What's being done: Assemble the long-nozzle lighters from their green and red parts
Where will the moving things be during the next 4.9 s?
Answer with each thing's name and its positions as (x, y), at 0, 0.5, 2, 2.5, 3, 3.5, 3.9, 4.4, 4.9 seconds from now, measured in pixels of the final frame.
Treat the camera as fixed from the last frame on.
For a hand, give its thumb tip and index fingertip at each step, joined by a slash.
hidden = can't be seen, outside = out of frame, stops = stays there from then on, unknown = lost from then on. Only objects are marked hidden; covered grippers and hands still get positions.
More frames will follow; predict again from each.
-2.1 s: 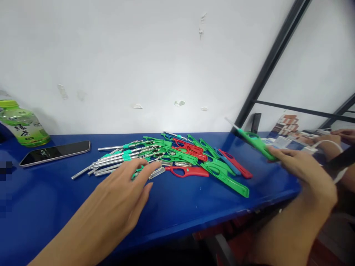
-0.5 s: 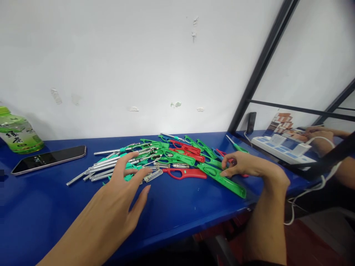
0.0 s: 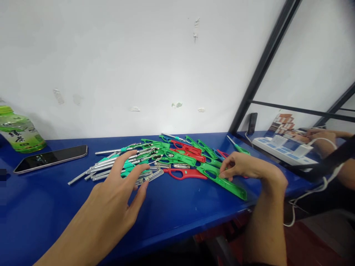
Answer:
green lighter shell half: (180, 158) (180, 158) (154, 204) (152, 207) stops
metal nozzle with teal collar and wires: hidden hidden (124, 160) (128, 156) (120, 160) (115, 189) (104, 207) (113, 193) (116, 190)
small screwdriver with clear and red handle: hidden (250, 168) (229, 173) (206, 181) (181, 189) hidden hidden hidden hidden
left hand: (144, 180)/(146, 170) (141, 181)/(145, 173) (100, 173)/(101, 178) (101, 164)/(103, 171) (89, 174)/(90, 178) (78, 199)/(73, 208) (56, 219)/(62, 226) (73, 208)/(72, 213) (82, 202)/(84, 211)
right hand: (217, 177)/(223, 179) (193, 160)/(196, 157) (174, 200)/(172, 184) (185, 150)/(176, 150) (175, 178)/(179, 181) (154, 199)/(154, 195) (147, 197)/(144, 202) (136, 187)/(132, 187) (139, 179)/(130, 185)

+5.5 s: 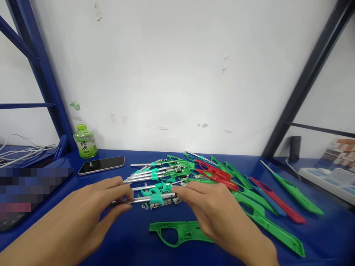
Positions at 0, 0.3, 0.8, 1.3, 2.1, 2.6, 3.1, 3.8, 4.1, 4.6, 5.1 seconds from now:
green lighter shell half: (184, 231) (184, 231) (184, 231) (184, 231) (173, 227) (178, 227) stops
metal nozzle with teal collar and wires: (156, 199) (157, 199) (149, 202) (151, 205) (148, 229) (151, 227) (148, 230) (146, 230) stops
left hand: (131, 202)/(130, 208) (133, 204)/(129, 208) (136, 206)/(156, 192) (152, 210)/(156, 211) (143, 231)/(156, 222) (144, 231)/(157, 222) (144, 231)/(160, 223) (144, 231)/(160, 223) (145, 230)/(159, 222) stops
right hand: (188, 197)/(172, 199) (184, 199)/(173, 206) (172, 202)/(166, 208) (171, 204)/(172, 204) (162, 235)/(163, 233) (173, 246)/(164, 228) (190, 230)/(186, 224) (187, 222)/(185, 226) (187, 226)/(185, 232) stops

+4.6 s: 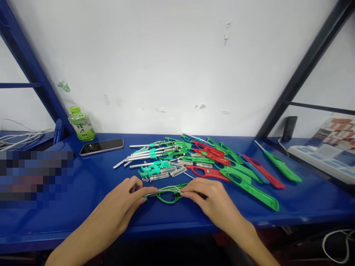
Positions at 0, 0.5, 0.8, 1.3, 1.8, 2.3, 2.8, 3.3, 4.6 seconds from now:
left hand: (144, 197)/(158, 190) (145, 197)/(158, 189) (146, 197)/(158, 188) (145, 197)/(158, 188) (144, 198)/(157, 190) (143, 198)/(157, 188) (145, 197)/(157, 188) (147, 199)/(156, 189) (150, 175)/(154, 178)
right hand: (182, 193)/(179, 196) (182, 193)/(179, 197) (182, 194)/(179, 199) (183, 192)/(181, 197) (184, 190)/(181, 198) (190, 188)/(184, 194) (225, 171)/(222, 174) (218, 173)/(215, 175) (178, 166)/(176, 167)

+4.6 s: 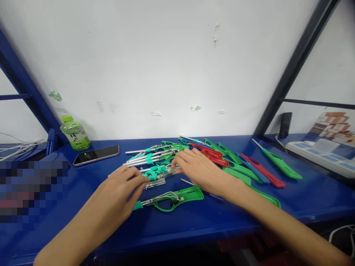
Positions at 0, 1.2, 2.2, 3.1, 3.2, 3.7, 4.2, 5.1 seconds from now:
clear lighter fuel tank: (177, 170) (185, 160) (183, 163) (175, 176) (175, 177) (175, 170) stops
left hand: (146, 183)/(150, 186) (135, 185)/(136, 190) (128, 187)/(124, 195) (158, 169)/(152, 175) (161, 171)/(154, 176) (164, 165)/(158, 176) (163, 164)/(157, 176) (166, 167)/(162, 180)
right hand: (175, 171)/(173, 172) (185, 160)/(184, 159) (181, 165)/(180, 167) (170, 181)/(173, 180) (169, 181)/(174, 180) (171, 175)/(176, 176) stops

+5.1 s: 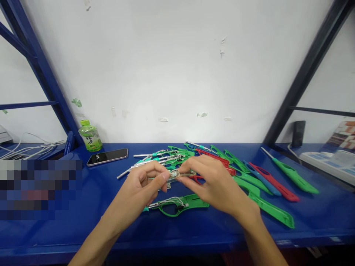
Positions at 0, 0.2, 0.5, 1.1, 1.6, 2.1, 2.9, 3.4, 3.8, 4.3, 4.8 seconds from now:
metal nozzle with teal collar and wires: (146, 209) (146, 209) (146, 209) (146, 209) (146, 209) (146, 209) (134, 210) (139, 208) (137, 210) (137, 210) (130, 218)
clear lighter fuel tank: (184, 174) (183, 175) (183, 175) (176, 178) (175, 178) (188, 179) (193, 201) stops
left hand: (173, 171)/(169, 183) (178, 174)/(169, 186) (178, 178)/(169, 190) (176, 179)/(169, 190) (174, 174)/(165, 192) (159, 167)/(158, 181) (180, 192)/(181, 200) (180, 195)/(179, 202) (177, 196)/(177, 203) (170, 198)/(179, 200) (178, 197)/(176, 203)
right hand: (177, 177)/(181, 178) (177, 179)/(181, 180) (177, 178)/(181, 182) (179, 180)/(186, 196) (178, 180)/(183, 193) (187, 171)/(177, 175) (194, 204)/(195, 207) stops

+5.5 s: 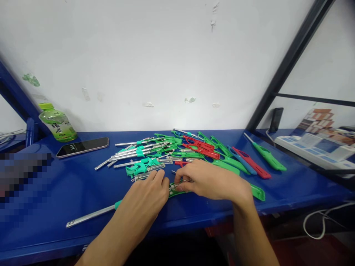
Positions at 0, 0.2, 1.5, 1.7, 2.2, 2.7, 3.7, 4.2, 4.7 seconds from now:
metal nozzle with teal collar and wires: (118, 205) (114, 203) (82, 215) stops
clear lighter fuel tank: (177, 185) (177, 187) (175, 176) stops
left hand: (152, 189)/(161, 192) (157, 184)/(160, 189) (160, 179)/(163, 183) (160, 179)/(163, 182) (159, 178)/(161, 182) (158, 179)/(162, 182) (160, 178)/(163, 183) (160, 178)/(164, 183) (157, 179)/(161, 184)
right hand: (176, 188)/(178, 191) (177, 188)/(179, 191) (174, 181)/(172, 179) (173, 178)/(173, 177) (173, 178)/(174, 179) (172, 179)/(172, 179) (173, 179)/(173, 180) (172, 180)/(172, 181) (172, 181)/(171, 180)

